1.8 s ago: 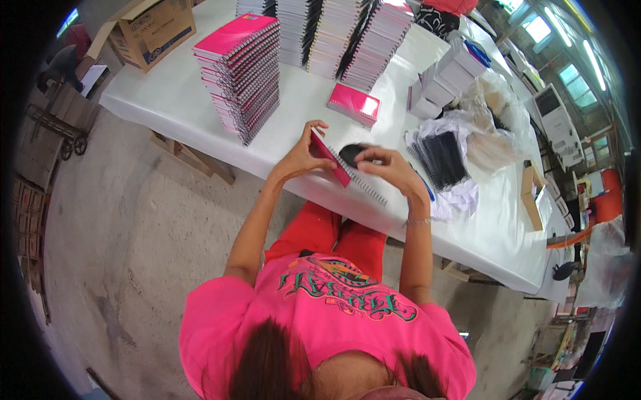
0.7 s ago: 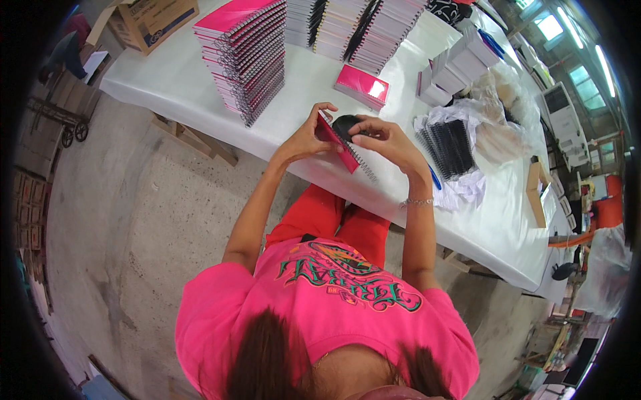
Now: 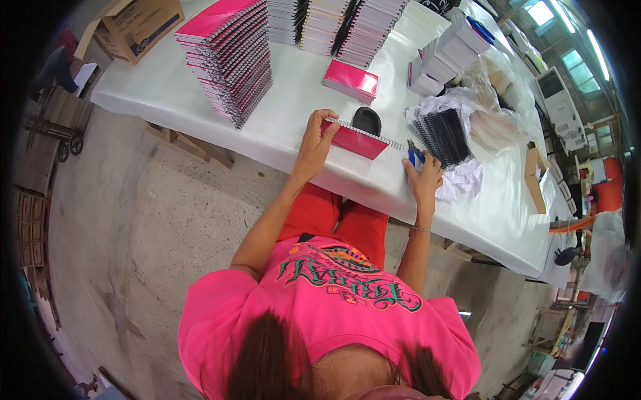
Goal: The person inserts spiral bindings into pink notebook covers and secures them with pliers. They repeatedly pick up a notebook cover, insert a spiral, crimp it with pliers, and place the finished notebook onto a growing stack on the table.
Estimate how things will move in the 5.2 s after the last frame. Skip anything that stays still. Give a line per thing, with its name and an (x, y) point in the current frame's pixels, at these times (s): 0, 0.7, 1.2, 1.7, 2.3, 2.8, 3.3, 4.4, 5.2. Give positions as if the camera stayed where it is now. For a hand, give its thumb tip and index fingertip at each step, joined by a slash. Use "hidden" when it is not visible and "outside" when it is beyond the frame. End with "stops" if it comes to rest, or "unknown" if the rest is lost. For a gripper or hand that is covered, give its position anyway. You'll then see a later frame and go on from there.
pink notebook: (356, 141) (360, 143) (359, 138) (347, 136) (210, 0) (218, 12) stops
pink notebook: (352, 78) (352, 78) (352, 78) (352, 78) (352, 78) (352, 78) (352, 78) (368, 95) (332, 148)
blue-handled pliers: (415, 156) (341, 157) (336, 157) (378, 173) (408, 152) (408, 152) (417, 154) stops
black spiral coil: (365, 133) (362, 133) (359, 127) (352, 118) (290, 62) (231, 20) stops
left hand: (337, 125)/(332, 117) (334, 133)/(338, 125) (330, 135)/(335, 127) (329, 132)/(328, 122) outside (187, 13)/(183, 19) (181, 16)/(173, 19) (361, 100)/(359, 88) (342, 157)/(337, 140)
right hand: (406, 161)/(423, 150) (333, 170)/(350, 144) (329, 168)/(343, 146) (373, 167)/(369, 155) (398, 151)/(407, 139) (399, 152)/(408, 140) (392, 103)/(394, 98) (377, 119)/(386, 108) (454, 153)/(462, 150)

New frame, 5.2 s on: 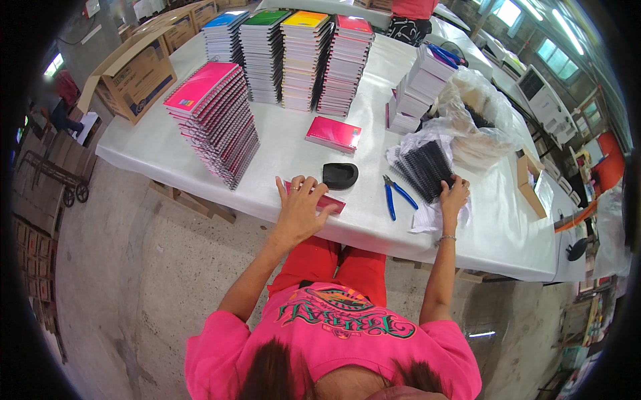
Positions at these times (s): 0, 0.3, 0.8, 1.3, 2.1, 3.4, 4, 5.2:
black spiral coil: hidden hidden hidden hidden (431, 175) (356, 205) (352, 207) (348, 202)
left hand: (329, 207)/(323, 192) (346, 208)/(324, 193) (344, 204)/(328, 195) (341, 207)/(331, 200) (345, 211)/(337, 203) (345, 208)/(341, 195) (342, 209)/(343, 192) (321, 197)/(309, 170)
right hand: (442, 182)/(449, 178) (446, 180)/(453, 175) (447, 182)/(453, 178) (447, 180)/(451, 178) (443, 166)/(438, 157) (354, 205)/(352, 200) (351, 208)/(350, 203) (345, 199)/(345, 199)

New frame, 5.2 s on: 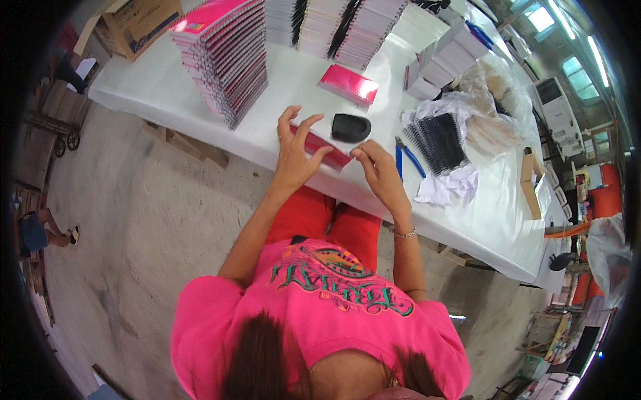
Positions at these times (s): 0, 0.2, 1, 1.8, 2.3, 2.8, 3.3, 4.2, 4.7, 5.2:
pink notebook: (320, 149) (324, 150) (330, 144) (334, 147) (336, 147) (331, 148) (339, 149) (336, 149) (335, 147) (350, 143)
black rounded rubber tool: (351, 128) (351, 128) (377, 153) (365, 152) (364, 139) (348, 144) (355, 127) (368, 124) stops
black spiral coil: (358, 157) (369, 168) (370, 173) (364, 175) (368, 174) (355, 172) (350, 154) (337, 139) (334, 136) (358, 133)
left hand: (330, 148)/(322, 117) (328, 154)/(313, 130) (338, 154)/(323, 121) (343, 157)/(331, 124) (345, 160)/(330, 109) (340, 164)/(329, 116) (343, 157)/(331, 118) (328, 144)/(331, 131) (328, 144)/(331, 129) (332, 138)/(332, 127)
right hand: (356, 154)/(355, 154) (346, 144)/(358, 127) (384, 156)/(374, 146) (377, 162)/(370, 155) (376, 148)/(368, 144) (357, 163)/(354, 151) (355, 138)/(357, 127) (340, 146)/(340, 135) (345, 139)/(344, 131) (385, 161)/(411, 152)

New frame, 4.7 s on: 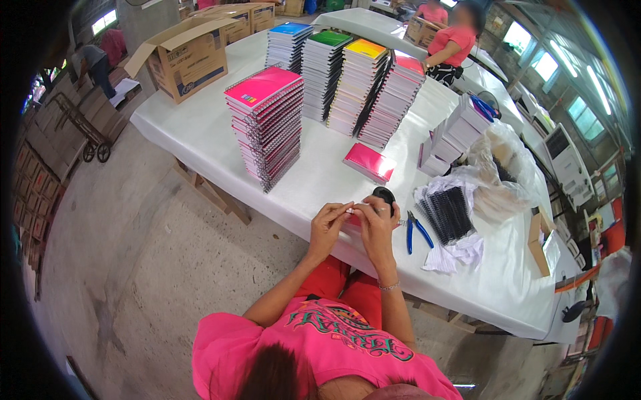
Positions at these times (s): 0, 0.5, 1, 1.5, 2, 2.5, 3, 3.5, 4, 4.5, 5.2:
pink notebook: (354, 219) (367, 216) (369, 220) (370, 217) (368, 216) (367, 216) (366, 216) (371, 215) (371, 215) (372, 214) (332, 133)
blue-handled pliers: (415, 229) (414, 229) (431, 229) (414, 239) (406, 239) (398, 240) (378, 231) (357, 228) (357, 229) (360, 237) (411, 228)
black spiral coil: (354, 209) (374, 207) (376, 215) (375, 211) (374, 205) (373, 206) (375, 205) (376, 205) (375, 204) (375, 203) (342, 104)
left hand: (347, 215)/(351, 203) (351, 211)/(352, 201) (354, 212)/(351, 206) (355, 212)/(353, 202) (353, 210)/(353, 200) (353, 211)/(354, 202) (350, 210)/(353, 200) (346, 210)/(355, 200) (346, 211)/(354, 200) (348, 214)/(354, 202) (298, 104)/(306, 93)
right hand: (363, 212)/(362, 205) (398, 233)/(422, 224) (427, 232)/(431, 224) (433, 245)/(414, 232) (428, 246)/(395, 232) (421, 247)/(385, 236) (364, 243)/(384, 221) (348, 240)/(369, 217) (349, 241)/(369, 218) (367, 234)/(345, 237) (398, 234)/(417, 220)

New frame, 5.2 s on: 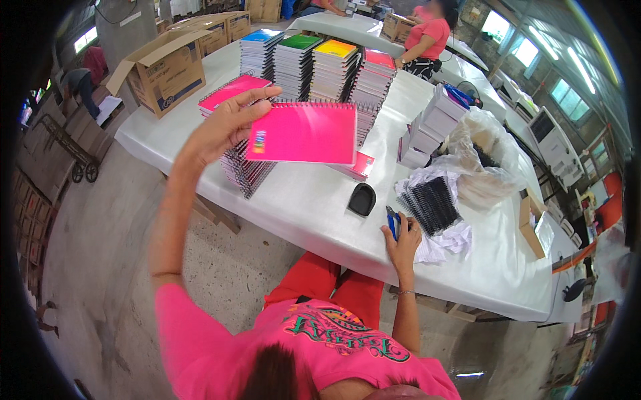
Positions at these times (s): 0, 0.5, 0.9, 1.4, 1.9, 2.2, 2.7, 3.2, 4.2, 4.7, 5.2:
pink notebook: (302, 133) (278, 105) (218, 63) (238, 88) (238, 99) (239, 97) stops
pink notebook: (361, 164) (361, 164) (361, 164) (361, 164) (361, 164) (361, 164) (361, 164) (364, 158) (329, 210) stops
black spiral coil: (309, 104) (291, 75) (234, 52) (251, 88) (251, 92) (251, 94) stops
left hand: (268, 109)/(276, 97) (246, 69)/(262, 67) (229, 28)/(242, 33) (272, 63)/(277, 75) (278, 75)/(276, 81) (275, 73)/(279, 85) (325, 158)/(338, 150) (338, 200)/(341, 190) (318, 215)/(333, 203) (349, 226)/(331, 208) (351, 220)/(333, 207)
right hand: (384, 229)/(402, 214) (386, 228)/(402, 215) (385, 229)/(402, 216) (386, 229)/(403, 215) (386, 229)/(403, 215) (386, 229)/(403, 215) (369, 168)/(376, 163) (371, 167)/(378, 160) (437, 217)/(447, 211) (439, 217)/(445, 214) (455, 208)/(456, 203)

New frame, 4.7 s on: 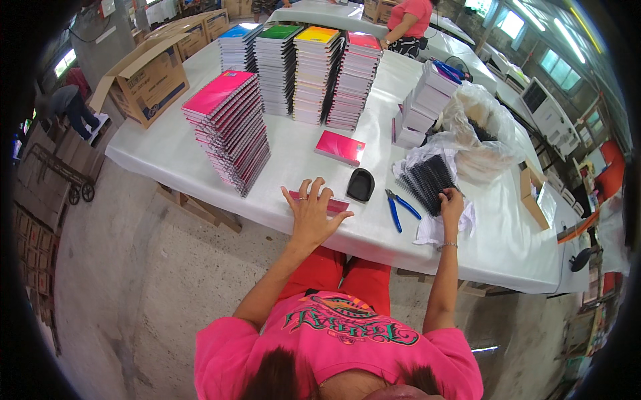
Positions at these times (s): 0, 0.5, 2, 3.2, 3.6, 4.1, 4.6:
black spiral coil: hidden (447, 176) (362, 206) (353, 198) (356, 199) (365, 211) (367, 228)
left hand: (349, 213)/(329, 197) (350, 207)/(330, 196) (348, 208)/(341, 199) (340, 200)/(345, 184) (328, 196)/(316, 175) (322, 201)/(311, 184) (330, 206)/(316, 178)
right hand: (440, 195)/(445, 191) (455, 185)/(455, 180) (357, 209)/(358, 198) (352, 199)/(356, 194) (352, 196)/(354, 194) (360, 202)/(364, 183) (359, 207)/(363, 184)

